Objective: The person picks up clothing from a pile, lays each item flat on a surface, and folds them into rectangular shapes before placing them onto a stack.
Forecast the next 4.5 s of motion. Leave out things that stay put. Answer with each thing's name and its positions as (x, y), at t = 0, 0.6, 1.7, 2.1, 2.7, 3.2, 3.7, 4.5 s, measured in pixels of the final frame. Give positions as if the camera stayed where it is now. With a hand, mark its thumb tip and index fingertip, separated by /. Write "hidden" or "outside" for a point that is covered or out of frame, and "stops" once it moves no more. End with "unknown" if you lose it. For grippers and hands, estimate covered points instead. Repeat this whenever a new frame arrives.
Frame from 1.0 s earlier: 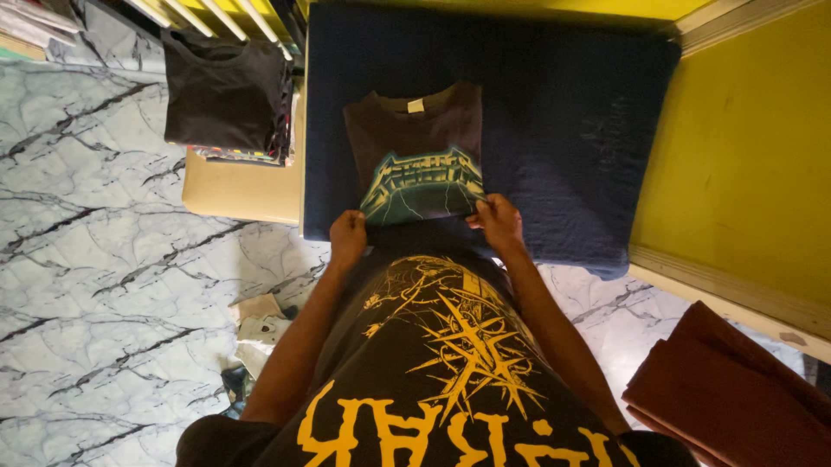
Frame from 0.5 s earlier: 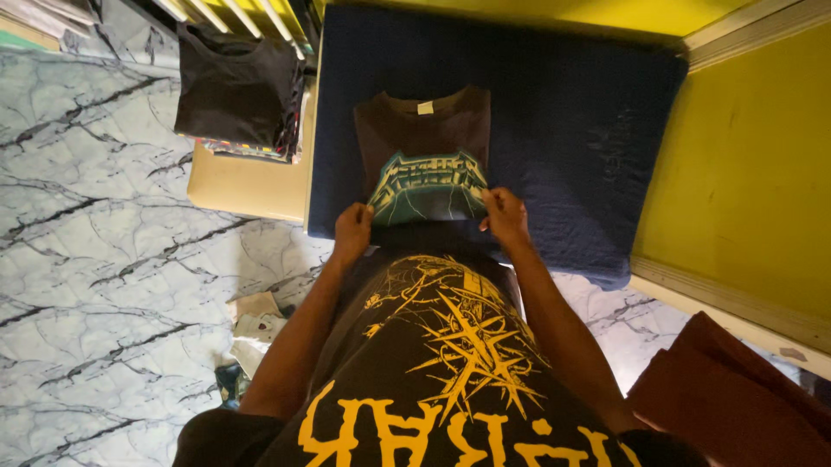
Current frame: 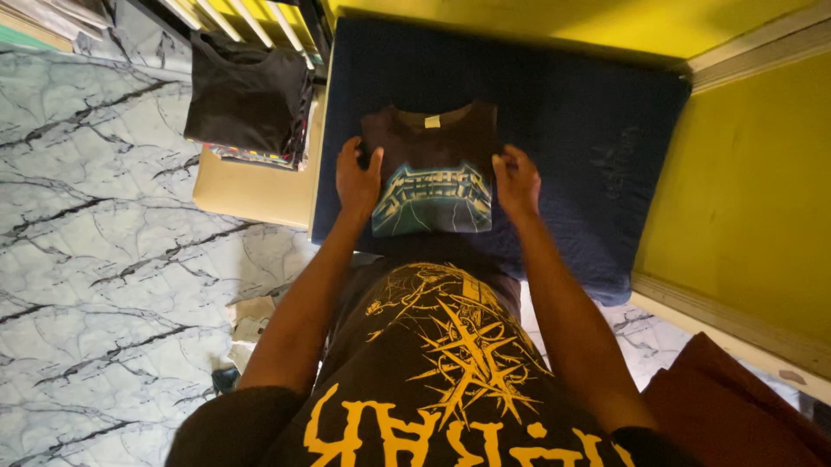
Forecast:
dark Metallica T-shirt with teal print: (431, 171) (431, 166) (435, 163) (435, 169) (399, 164) (216, 79) (228, 81) (218, 71)
left hand: (380, 151)/(357, 140) (370, 118)/(356, 117) (412, 183)/(374, 156) (389, 188)/(368, 195) (344, 154)/(335, 155) (160, 76)/(161, 84) (182, 87)/(145, 72) (236, 130)/(182, 89)
right hand: (496, 157)/(508, 146) (487, 111)/(513, 101) (456, 207)/(476, 169) (478, 185)/(492, 180) (431, 171)/(444, 154) (239, 93)/(262, 79) (277, 110)/(298, 95) (241, 136)/(263, 110)

